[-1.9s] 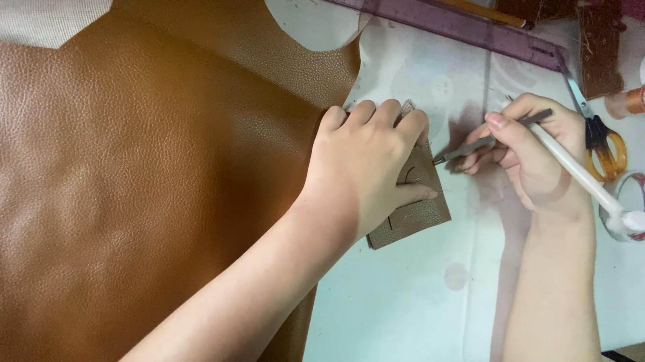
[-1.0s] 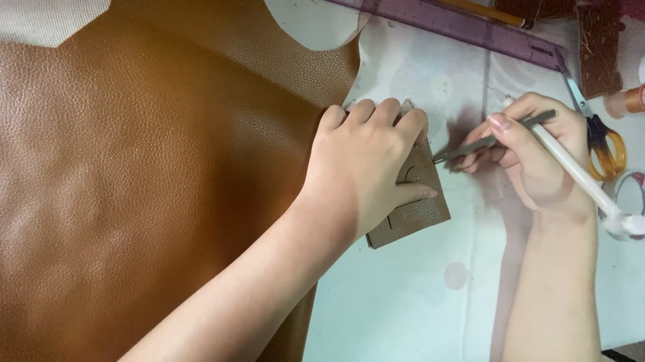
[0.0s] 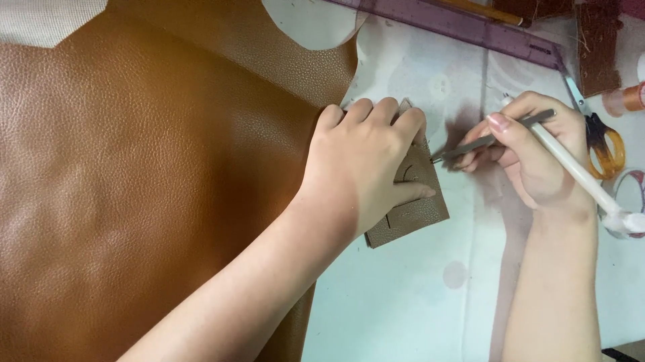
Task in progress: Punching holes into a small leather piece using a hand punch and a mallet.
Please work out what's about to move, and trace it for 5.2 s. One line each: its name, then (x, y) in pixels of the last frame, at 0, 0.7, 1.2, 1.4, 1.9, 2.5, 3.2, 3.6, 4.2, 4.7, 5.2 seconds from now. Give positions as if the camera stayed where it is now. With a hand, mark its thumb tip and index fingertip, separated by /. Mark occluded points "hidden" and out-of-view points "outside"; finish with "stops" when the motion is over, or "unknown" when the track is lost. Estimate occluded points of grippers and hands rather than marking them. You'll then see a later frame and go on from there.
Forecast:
dark metal hand punch: (492, 138) (492, 134) (498, 135) (488, 135) (474, 147) (492, 154) (488, 158) (483, 153) (477, 142) (469, 147) (465, 150)
white mallet: (584, 178) (583, 178) (547, 200) (512, 214) (442, 218) (421, 201) (493, 273) outside outside (515, 251) outside
left hand: (427, 195)/(404, 133) (429, 192)/(404, 133) (430, 185)/(404, 133) (432, 182)/(409, 132) (485, 152)/(513, 112) (499, 176)/(506, 161) (479, 168)/(485, 150) (477, 171)/(471, 149) (467, 160)/(453, 151) (457, 159)/(429, 166) (457, 158)/(426, 162)
right hand: (490, 118)/(494, 136) (484, 116)/(489, 134) (478, 125)/(477, 142) (464, 140)/(471, 148) (471, 161)/(468, 147) (481, 176)/(473, 142) (534, 224)/(591, 154) (567, 293)/(520, 262) outside (494, 297)/(483, 352) outside

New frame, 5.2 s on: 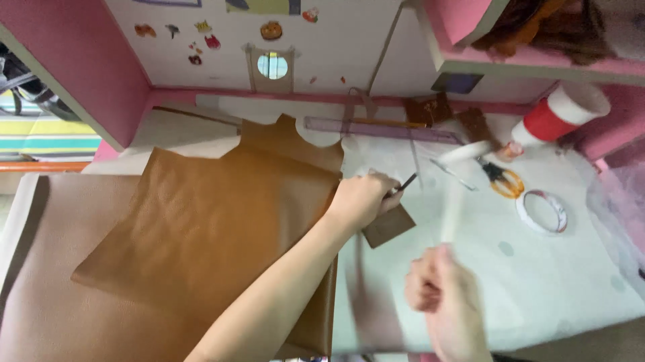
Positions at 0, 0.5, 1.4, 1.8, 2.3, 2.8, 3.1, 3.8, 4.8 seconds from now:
white mallet: (453, 199) (503, 202) (473, 191) (483, 196) (427, 201) (512, 259) (514, 285) (478, 299) (432, 235)
left hand: (399, 190)/(385, 197) (397, 188)/(382, 197) (396, 189)/(390, 193) (395, 189)/(386, 194) (391, 190)/(389, 192) (395, 190)/(391, 193) (393, 190)/(387, 195) (394, 193)/(390, 195) (390, 196)/(403, 187)
right hand: (445, 248)/(441, 289) (459, 263)/(450, 301) (442, 239)/(448, 279) (458, 243)/(446, 283) (429, 236)/(424, 279) (458, 251)/(439, 252) (453, 245)/(438, 245) (432, 239)/(424, 230) (402, 194)/(403, 192)

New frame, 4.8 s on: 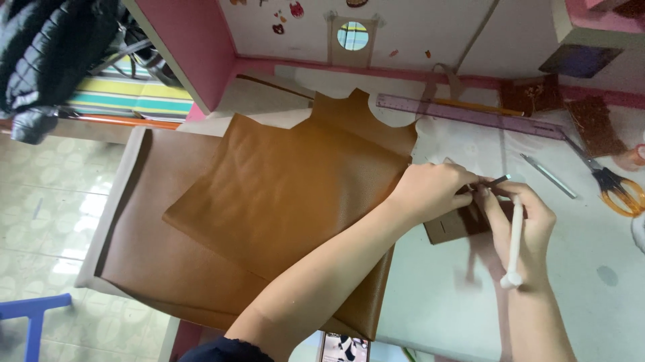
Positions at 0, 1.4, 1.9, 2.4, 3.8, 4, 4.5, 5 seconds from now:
stack of large brown leather sheets: (277, 206) (277, 206) (277, 206) (277, 206) (277, 206) (277, 206) (262, 189) (74, 108)
left hand: (466, 193)/(485, 185) (349, 176)/(352, 140) (277, 264)/(250, 217) (282, 215)/(240, 174) (378, 321)/(371, 239) (345, 339)/(366, 274) (279, 234)/(289, 238) outside

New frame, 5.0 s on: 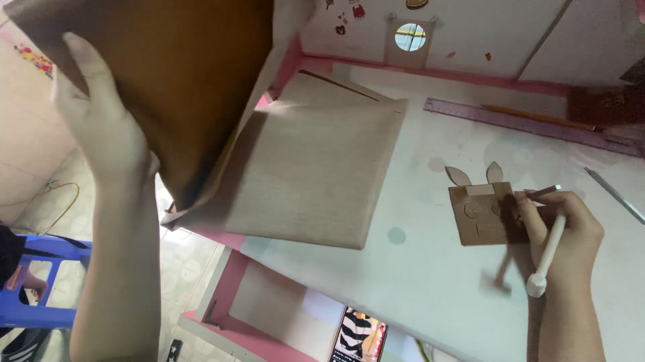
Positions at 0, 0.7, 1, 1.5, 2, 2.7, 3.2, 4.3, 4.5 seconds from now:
white mallet: (548, 253) (549, 251) (551, 250) (549, 250) (549, 248) (544, 249) (605, 263) outside outside
stack of large brown leather sheets: (171, 85) (294, 148) (307, 156) (296, 159) stops
left hand: (68, 41)/(83, 9) (323, 161)/(332, 133) (378, 260)/(390, 195) (517, 164)/(515, 150) (520, 176)/(522, 164) (521, 194)/(524, 182) (527, 194)/(524, 186) stops
right hand: (522, 196)/(529, 207) (519, 196)/(527, 204) (521, 198)/(529, 202) (515, 190)/(524, 192) (516, 192)/(522, 196) (510, 189)/(519, 196) (572, 188)/(578, 184) outside/(631, 321) outside/(609, 312)

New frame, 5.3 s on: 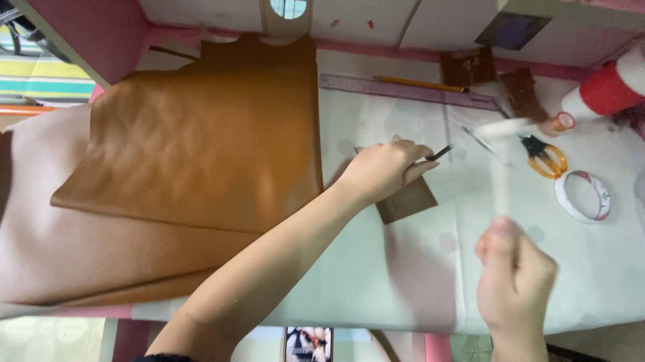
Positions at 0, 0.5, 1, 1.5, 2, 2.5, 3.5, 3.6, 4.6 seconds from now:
white mallet: (501, 176) (482, 186) (481, 189) (482, 189) (525, 199) (468, 185) (473, 187) (563, 168) (632, 248)
right hand: (505, 226)/(483, 265) (498, 231)/(476, 273) (495, 233)/(473, 271) (480, 229)/(456, 265) (498, 262)/(470, 274) (470, 225)/(449, 260) (500, 234)/(481, 276) (583, 254)/(534, 297) outside/(570, 306)

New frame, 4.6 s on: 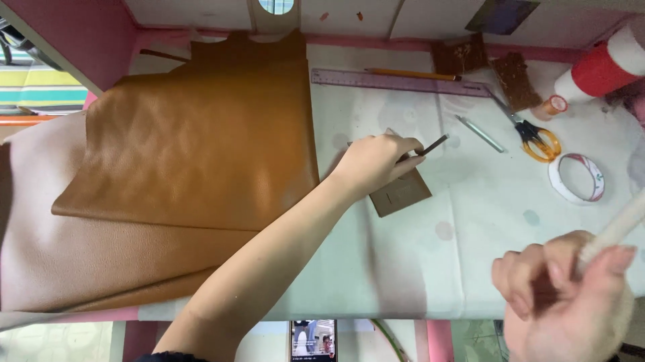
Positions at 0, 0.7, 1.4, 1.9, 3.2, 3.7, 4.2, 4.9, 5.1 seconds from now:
white mallet: (617, 227) (515, 154) (470, 176) (568, 167) (521, 195) (464, 226) (452, 206) (508, 155) (485, 151)
right hand: (629, 256)/(559, 286) (531, 223)/(506, 267) (489, 225)/(472, 271) (583, 242)/(527, 288) (461, 216)/(464, 217) (428, 221)/(423, 225) (425, 218)/(422, 223) (521, 192)/(496, 209) (505, 182)/(501, 179)

